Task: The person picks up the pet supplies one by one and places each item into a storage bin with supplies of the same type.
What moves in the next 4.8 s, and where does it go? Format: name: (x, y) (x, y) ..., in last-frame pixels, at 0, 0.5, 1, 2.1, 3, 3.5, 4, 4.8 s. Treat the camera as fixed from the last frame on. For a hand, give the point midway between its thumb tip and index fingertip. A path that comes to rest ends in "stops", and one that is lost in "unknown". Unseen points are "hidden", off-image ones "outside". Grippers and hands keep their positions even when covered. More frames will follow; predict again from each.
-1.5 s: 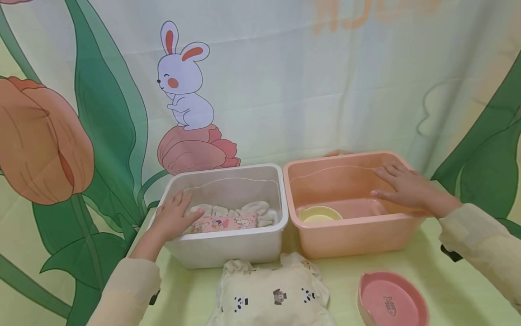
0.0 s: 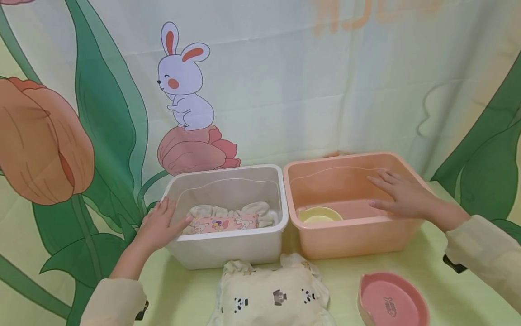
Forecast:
left hand: (186, 203) (181, 206) (177, 209) (174, 214) stops

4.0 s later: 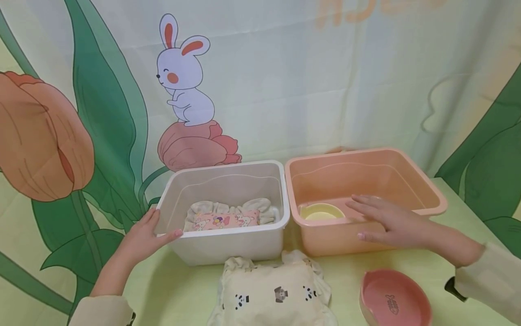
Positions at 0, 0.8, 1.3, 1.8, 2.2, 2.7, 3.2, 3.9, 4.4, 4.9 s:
right hand: (335, 213) (335, 219) (337, 225) (338, 229) (339, 231) (344, 234) (347, 236) (355, 241) (358, 246) (362, 249)

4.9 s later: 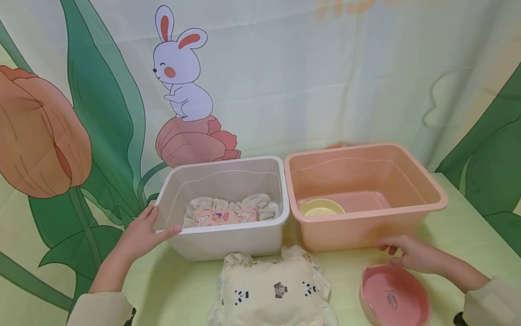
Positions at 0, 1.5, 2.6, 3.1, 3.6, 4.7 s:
right hand: (361, 245) (368, 254) (369, 258) stops

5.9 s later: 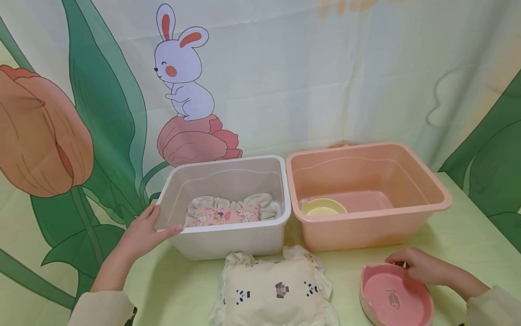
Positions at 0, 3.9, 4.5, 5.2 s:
pink cat-shaped pet bowl: (396, 296) hidden (402, 272) (402, 268)

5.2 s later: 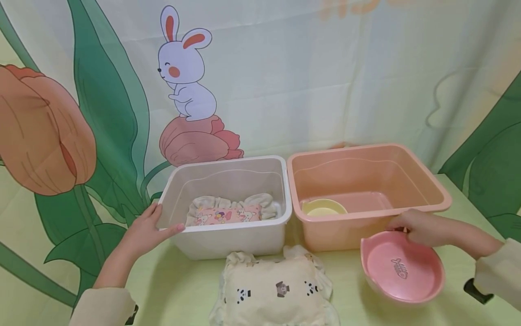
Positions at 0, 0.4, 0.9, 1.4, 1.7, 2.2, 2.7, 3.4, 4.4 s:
pink cat-shaped pet bowl: (402, 268) (403, 265) (404, 262) (404, 258) (404, 256) (404, 253) (403, 245) (401, 237) (396, 221)
right hand: (376, 229) (377, 227) (377, 224) (374, 220) (374, 218) (375, 215) (373, 210) (372, 201) (370, 189)

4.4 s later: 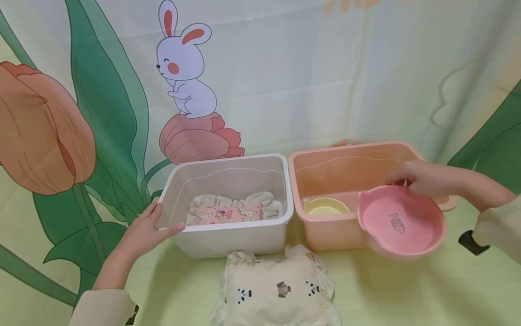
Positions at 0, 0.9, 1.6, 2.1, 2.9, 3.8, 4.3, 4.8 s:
pink cat-shaped pet bowl: (401, 222) (394, 205) (387, 196) (382, 193) (378, 186) (372, 178) stops
right hand: (374, 188) (369, 174) (364, 168) (362, 165) (361, 161) (358, 155) stops

